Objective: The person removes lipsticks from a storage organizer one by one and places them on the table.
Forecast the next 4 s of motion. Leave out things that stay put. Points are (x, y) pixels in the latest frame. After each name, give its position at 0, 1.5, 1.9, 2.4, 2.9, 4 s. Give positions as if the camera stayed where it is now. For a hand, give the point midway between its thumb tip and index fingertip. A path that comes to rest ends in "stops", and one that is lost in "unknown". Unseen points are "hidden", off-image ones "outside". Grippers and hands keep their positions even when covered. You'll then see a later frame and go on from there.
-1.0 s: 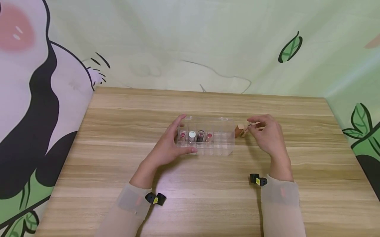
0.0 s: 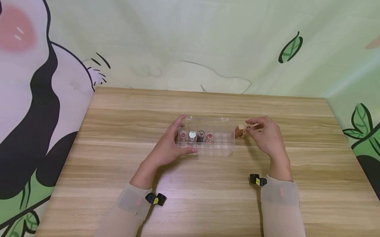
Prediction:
right hand: (241, 126) (241, 125) (240, 124) (239, 123) (234, 125) (224, 129)

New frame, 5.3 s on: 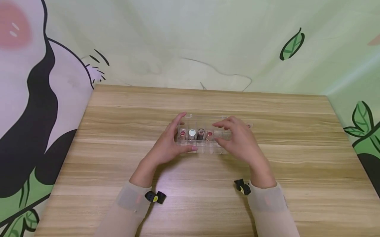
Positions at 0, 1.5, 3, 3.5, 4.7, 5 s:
slim rose-gold lipstick: (210, 136) (210, 137) (211, 134) (213, 133) (216, 130) (217, 128)
right hand: (211, 131) (204, 133) (209, 130) (211, 127) (217, 124) (218, 123)

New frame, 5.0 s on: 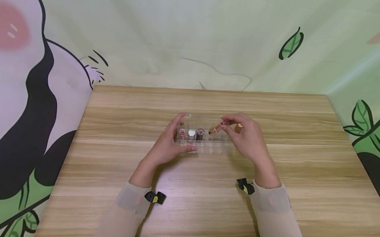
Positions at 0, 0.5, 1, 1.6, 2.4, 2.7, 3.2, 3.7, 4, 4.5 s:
slim rose-gold lipstick: (217, 128) (217, 127) (218, 125) (220, 123) (225, 121) (227, 121) (231, 120) (234, 119) (237, 118) (245, 117)
right hand: (218, 123) (219, 122) (221, 120) (223, 119) (228, 117) (230, 116) (233, 115) (236, 114) (240, 113) (247, 111)

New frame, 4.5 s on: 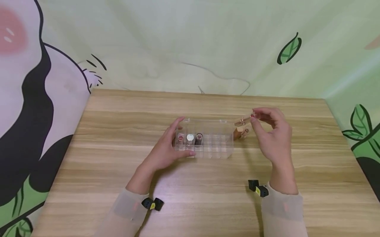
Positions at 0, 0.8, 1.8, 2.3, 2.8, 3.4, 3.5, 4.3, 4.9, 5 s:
slim rose-gold lipstick: (244, 121) (255, 120) (269, 126) (260, 129) (256, 131) (254, 133) stops
right hand: (246, 115) (258, 112) (264, 118) (255, 123) (252, 126) (250, 128) (250, 128) (249, 128) (248, 123) (246, 123)

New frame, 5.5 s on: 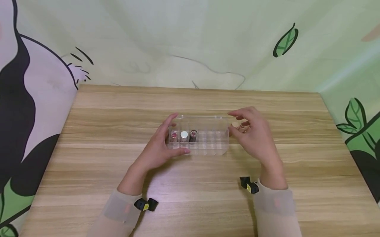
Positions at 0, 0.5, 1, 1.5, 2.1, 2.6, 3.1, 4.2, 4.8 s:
black lipstick with clear end: (193, 136) (193, 136) (193, 136) (193, 136) (193, 136) (193, 138) (195, 137) (197, 134) (206, 128)
right hand: (224, 121) (213, 125) (203, 129) (194, 130) (186, 135) (188, 135) (190, 136) (195, 129) (205, 123)

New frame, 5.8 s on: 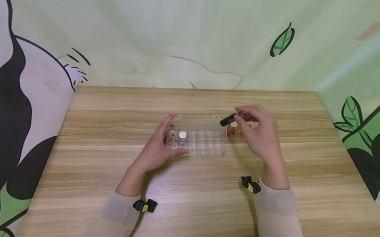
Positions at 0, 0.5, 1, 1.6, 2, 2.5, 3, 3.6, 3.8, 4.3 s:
black lipstick with clear end: (232, 118) (241, 118) (246, 120) (243, 128) (240, 129) (236, 133) (235, 135) (234, 136) stops
right hand: (230, 114) (239, 113) (243, 114) (238, 121) (234, 125) (231, 128) (231, 130) (229, 132) stops

